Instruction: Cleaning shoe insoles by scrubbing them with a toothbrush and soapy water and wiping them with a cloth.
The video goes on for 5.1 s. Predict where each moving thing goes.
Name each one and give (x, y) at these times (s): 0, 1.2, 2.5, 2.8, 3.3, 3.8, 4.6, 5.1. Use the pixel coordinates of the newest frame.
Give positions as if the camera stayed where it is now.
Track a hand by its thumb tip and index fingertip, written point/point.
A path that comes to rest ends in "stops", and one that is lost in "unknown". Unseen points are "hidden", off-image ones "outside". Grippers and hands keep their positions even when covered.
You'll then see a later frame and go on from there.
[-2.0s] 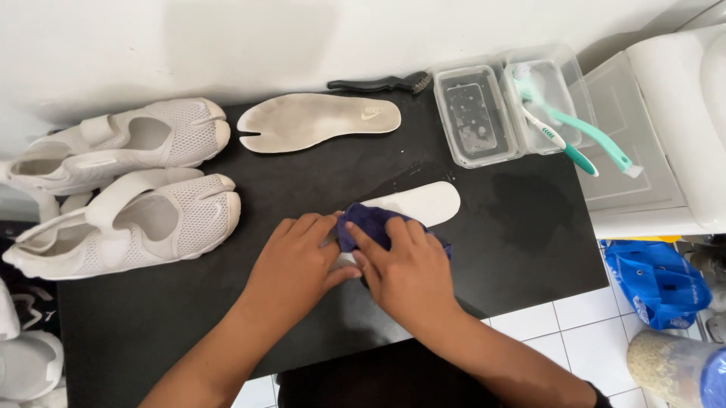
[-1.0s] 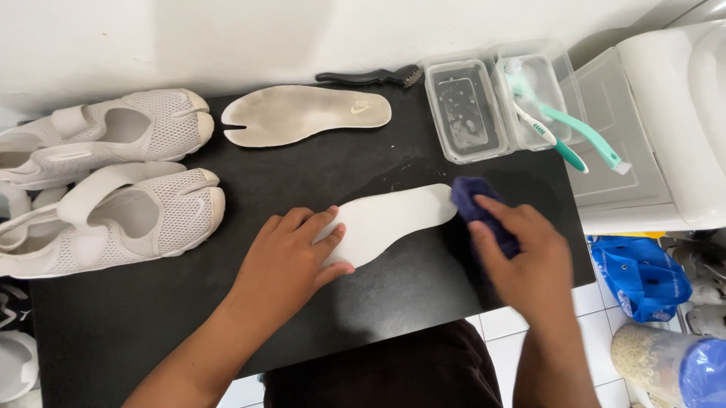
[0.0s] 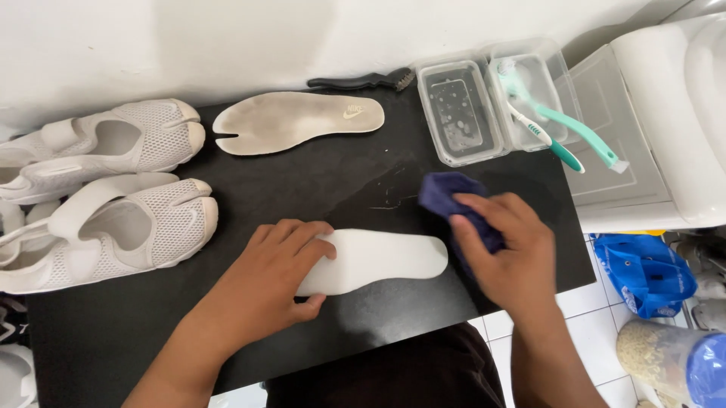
clean white split-toe insole: (363, 258) (361, 256) (351, 222) (372, 235) (394, 257) (392, 257) (387, 254) (385, 249)
dark purple cloth: (459, 207) (541, 202) (545, 186) (561, 231) (504, 206) (509, 206) (516, 185) (516, 185)
white and green toothbrush: (544, 137) (544, 137) (544, 137) (544, 137) (544, 137) (544, 137) (544, 130) (564, 164)
left hand: (316, 297)/(327, 259) (319, 295)/(327, 256) (314, 265)/(313, 228) (341, 282)/(340, 243) (357, 300)/(359, 263) (354, 299)/(357, 261) (352, 298)/(351, 258) (354, 301)/(341, 255)
right hand: (455, 219)/(458, 199) (534, 209)/(544, 193) (541, 195)/(552, 182) (546, 243)/(571, 231) (499, 214)/(507, 197) (511, 230)/(523, 202) (552, 150)/(553, 138) (587, 194)/(582, 170)

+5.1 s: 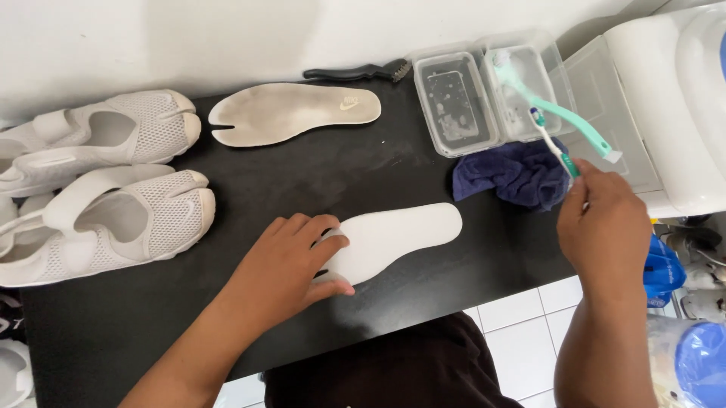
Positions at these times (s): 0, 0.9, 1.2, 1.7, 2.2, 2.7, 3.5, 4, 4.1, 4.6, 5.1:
clean white split-toe insole: (383, 239) (356, 238) (359, 249) (368, 241) (356, 239) (356, 242) (355, 242) (356, 242) (356, 243) (360, 242) (362, 239)
white and green toothbrush: (559, 153) (554, 156) (552, 156) (554, 158) (553, 154) (490, 160) (480, 167) (483, 168) (492, 162) (493, 170) (419, 229)
left hand: (353, 290)/(340, 245) (362, 264)/(347, 236) (319, 259)/(369, 247) (384, 282)/(348, 242) (346, 267)/(332, 237) (345, 273)/(344, 233) (345, 272)/(340, 234) (348, 277)/(343, 235) (348, 276)/(342, 236) (352, 278)/(346, 238) (359, 274)/(344, 230)
right hand: (582, 183)/(576, 159) (567, 189)/(565, 165) (566, 189)/(565, 166) (571, 193)/(567, 168) (560, 184)/(566, 166) (505, 175)/(500, 169) (494, 192)/(488, 171) (508, 194)/(493, 177) (516, 192)/(502, 173) (508, 195)/(500, 173) (433, 251)/(426, 228)

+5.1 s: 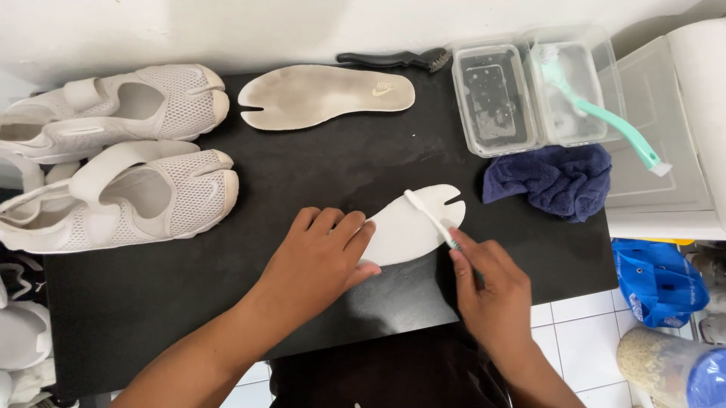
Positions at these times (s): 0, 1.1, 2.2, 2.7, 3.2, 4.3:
white and green toothbrush: (444, 230) (447, 238) (451, 244) (465, 247) (487, 243) (482, 245)
right hand: (457, 254)/(451, 230) (455, 264)/(453, 281) (463, 271)/(457, 247) (476, 273)/(471, 260) (497, 264)/(491, 248) (490, 268)/(490, 249)

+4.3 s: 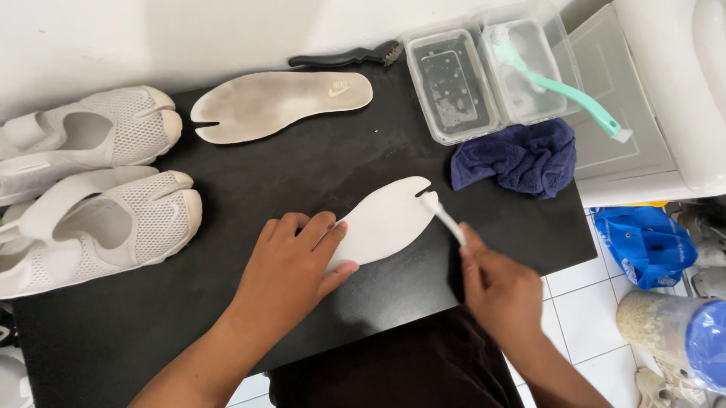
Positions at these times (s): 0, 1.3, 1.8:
white and green toothbrush: (457, 232) (432, 218) (436, 206)
right hand: (468, 254)/(465, 235) (448, 236)/(436, 225) (445, 224)/(442, 201)

